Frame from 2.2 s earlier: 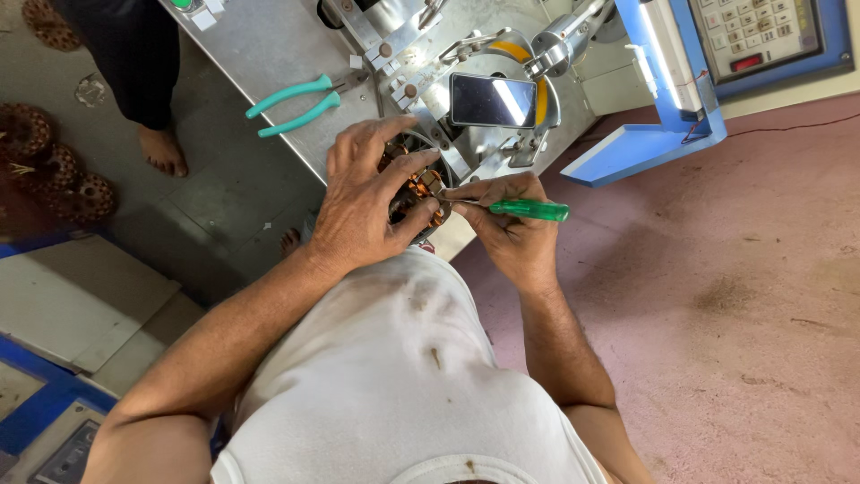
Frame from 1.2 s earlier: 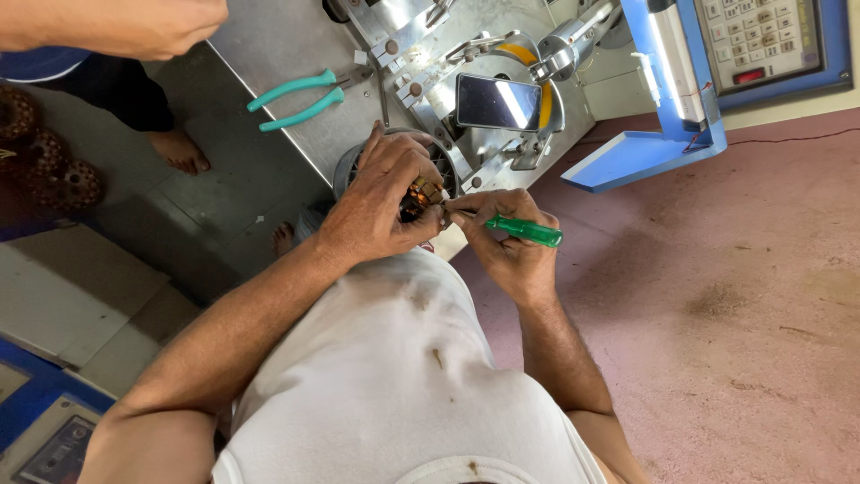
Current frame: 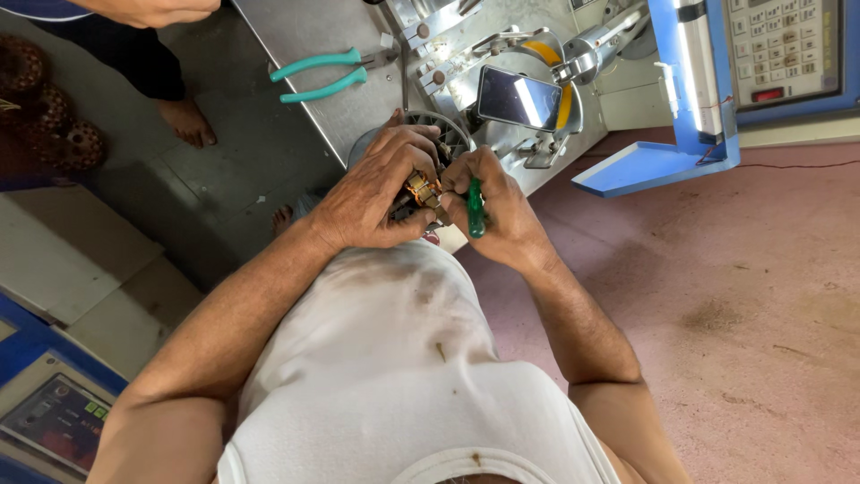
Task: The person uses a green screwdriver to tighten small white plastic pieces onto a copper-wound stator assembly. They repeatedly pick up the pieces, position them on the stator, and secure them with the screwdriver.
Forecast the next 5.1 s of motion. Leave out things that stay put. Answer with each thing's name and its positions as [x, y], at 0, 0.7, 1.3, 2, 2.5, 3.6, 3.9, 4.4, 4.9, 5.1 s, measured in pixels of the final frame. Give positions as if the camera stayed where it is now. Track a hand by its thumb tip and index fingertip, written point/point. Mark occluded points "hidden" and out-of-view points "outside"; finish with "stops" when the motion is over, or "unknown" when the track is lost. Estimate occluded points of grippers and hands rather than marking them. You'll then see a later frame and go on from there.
green-handled screwdriver: [474, 199] [472, 209] [556, 223] [544, 232] [516, 228] [504, 231] [510, 225] [507, 238] [474, 217] [470, 220]
copper-wound stator: [421, 188] [429, 189] [439, 184] [429, 185] [430, 179] [431, 176] [428, 177] [428, 178] [428, 177] [437, 182]
small white plastic piece: [441, 199] [446, 198] [535, 209] hidden hidden hidden hidden hidden hidden hidden
left hand: [430, 217]/[430, 175] [434, 215]/[437, 173] [445, 210]/[446, 160] [437, 243]/[445, 137] [429, 211]/[442, 139] [431, 207]/[446, 159] [426, 210]/[441, 160] [426, 205]/[438, 148] [426, 223]/[411, 140] [398, 162]/[388, 118]
right hand: [447, 200]/[463, 184] [454, 198]/[466, 183] [548, 205]/[557, 201] [507, 227]/[525, 220] [469, 219]/[502, 215] [459, 207]/[498, 213] [468, 207]/[504, 209] [465, 219]/[496, 218] [469, 234]/[477, 217] [459, 229]/[470, 219]

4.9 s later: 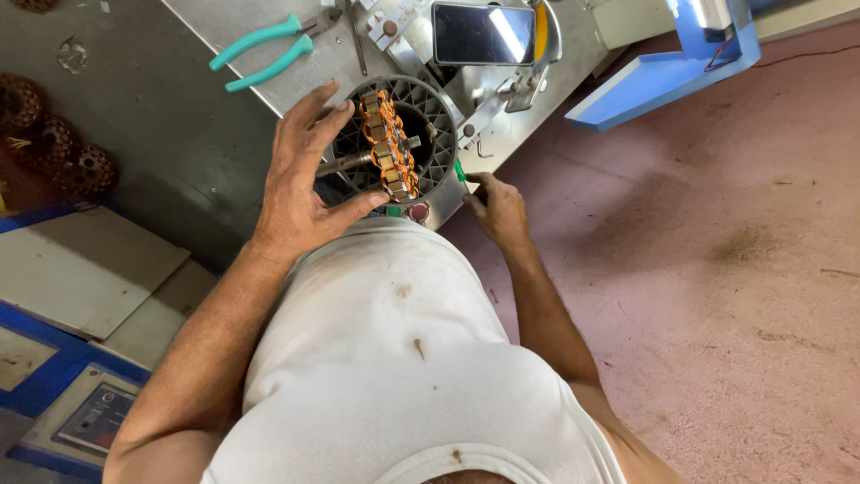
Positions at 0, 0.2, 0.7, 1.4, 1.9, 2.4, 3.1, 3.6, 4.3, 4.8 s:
copper-wound stator: [388, 148] [399, 152] [399, 143] [381, 130] [381, 130] [381, 130] [385, 130] [384, 129] [386, 132] [379, 134]
small white plastic piece: hidden hidden hidden [424, 223] [408, 223] [404, 209] [409, 148] [407, 145] stops
left hand: [389, 201]/[351, 112] [348, 138]/[330, 89] [352, 125]/[358, 108] [410, 225]/[409, 209] [401, 230]/[397, 222] [398, 219]/[386, 207] [394, 162]/[385, 88] [394, 165]/[385, 94] [386, 157]/[386, 96] [384, 159]/[378, 95]
right hand: [464, 197]/[470, 177] [455, 192]/[466, 179] [435, 196]/[430, 187] [433, 234]/[438, 220] [411, 228]/[414, 213] [408, 217]/[411, 201] [418, 158]/[422, 144] [417, 154]/[422, 149] [411, 154]/[414, 142] [407, 151]/[411, 139]

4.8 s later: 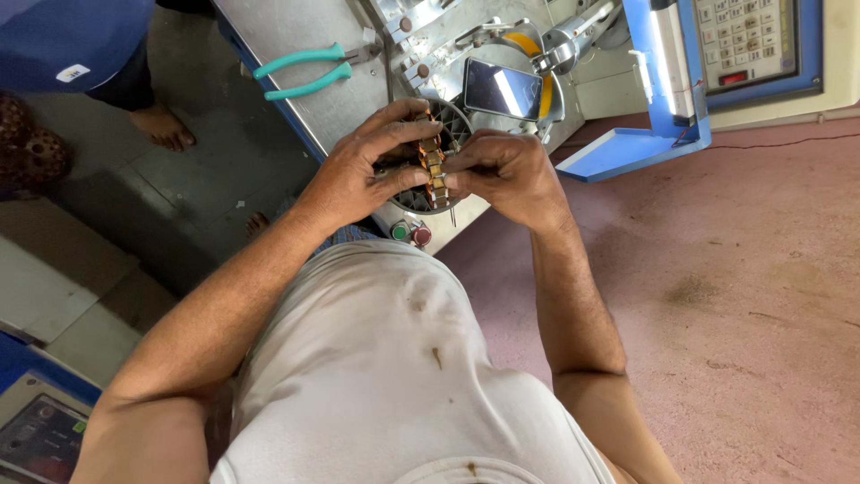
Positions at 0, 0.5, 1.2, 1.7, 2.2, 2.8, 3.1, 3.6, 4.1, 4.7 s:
green-handled screwdriver: [450, 204] [450, 204] [450, 204] [450, 204] [453, 205] [532, 210] [493, 208] [493, 196] [504, 206] [529, 201]
left hand: [429, 182]/[437, 127] [422, 184]/[417, 169] [419, 176]/[411, 166] [400, 176]/[414, 115] [444, 215]/[426, 94] [425, 191]/[429, 116] [424, 186]/[430, 121] [425, 187]/[434, 135] [421, 190]/[429, 138] [431, 202]/[416, 125]
right hand: [446, 178]/[450, 169] [448, 174]/[451, 167] [439, 168]/[451, 154] [461, 202]/[468, 199] [450, 220]/[455, 200] [486, 201]/[515, 195] [449, 189]/[482, 183] [446, 178]/[476, 176] [452, 186]/[478, 193] [476, 187]/[506, 183]

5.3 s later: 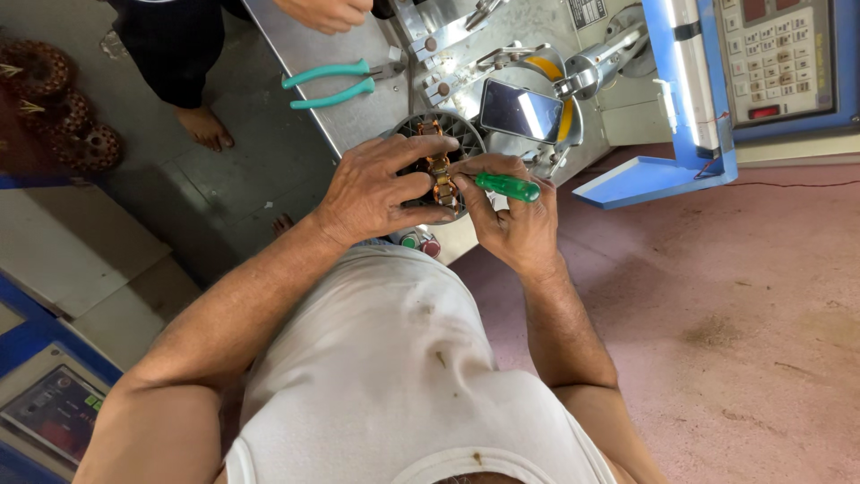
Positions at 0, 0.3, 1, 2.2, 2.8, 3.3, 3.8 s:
green-handled screwdriver: [492, 183] [491, 190] [509, 151] [478, 229] [481, 205] stops
left hand: [452, 221]/[419, 191] [450, 223]/[429, 197] [443, 227]/[408, 202] [438, 224]/[432, 177] [418, 190]/[406, 163] [421, 189]/[413, 165] [459, 241]/[456, 221]
right hand: [456, 177]/[473, 165] [457, 184]/[471, 173] [467, 170]/[496, 144] [466, 247]/[472, 231] [447, 210]/[453, 203] [433, 208]/[444, 196] [477, 228]/[480, 219]

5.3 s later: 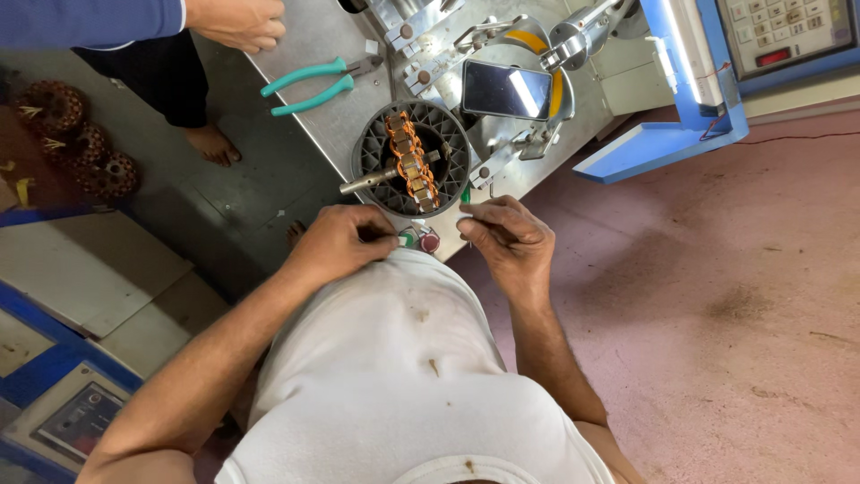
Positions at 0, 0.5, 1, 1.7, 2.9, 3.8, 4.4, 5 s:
green-handled screwdriver: [466, 199] [466, 199] [466, 199] [466, 199] [466, 199] [466, 199] [473, 217] [482, 216]
small white plastic piece: [465, 218] [429, 181] [430, 177] [429, 180] [431, 182] [429, 184] hidden hidden
left hand: [394, 243]/[390, 236] [392, 216]/[388, 216] [393, 220]/[385, 212] [410, 187]/[409, 135] [417, 200]/[411, 183] [409, 190]/[409, 175] [424, 219]/[396, 112] [435, 219]/[406, 105]
right hand: [460, 224]/[465, 209] [435, 191]/[438, 179] [434, 187]/[440, 183] [441, 190]/[438, 178] [439, 191]/[438, 178] [433, 180]/[443, 175] [472, 224]/[479, 216] [477, 229]/[480, 213]

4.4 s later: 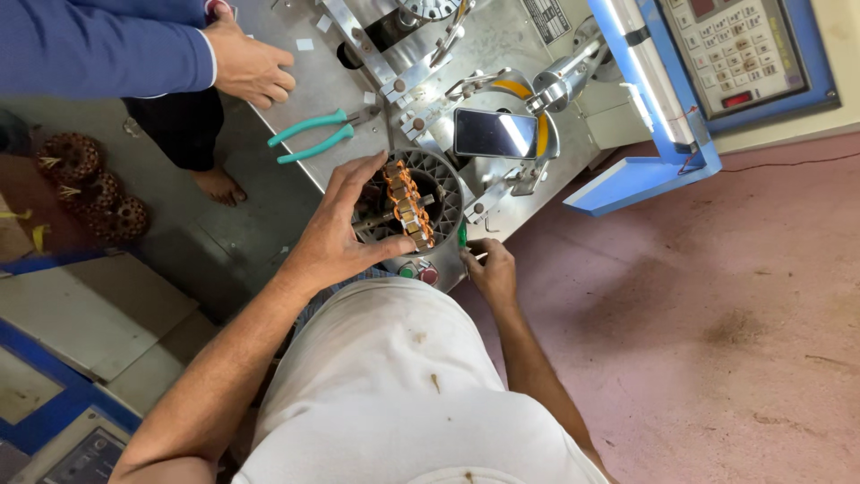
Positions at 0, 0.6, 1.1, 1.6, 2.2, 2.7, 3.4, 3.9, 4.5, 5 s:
green-handled screwdriver: [464, 245] [472, 244] [476, 243] [462, 262] [475, 216] [480, 229] [455, 206] [464, 216] [459, 202] [465, 184]
left hand: [413, 250]/[385, 151] [424, 249]/[393, 145] [405, 229]/[398, 160] [404, 230]/[404, 165] [403, 233]/[404, 177] [399, 236]/[399, 182] [413, 253]/[387, 216] [414, 259]/[379, 240] [416, 255]/[375, 240] [417, 255]/[382, 234]
right hand: [462, 251]/[470, 244] [468, 256]/[470, 241] [439, 232]/[467, 225] [431, 235]/[459, 239] [432, 219]/[466, 201] [429, 224]/[464, 216] [421, 210]/[433, 194] [420, 210]/[439, 195] [418, 209]/[441, 185] [427, 200]/[453, 174]

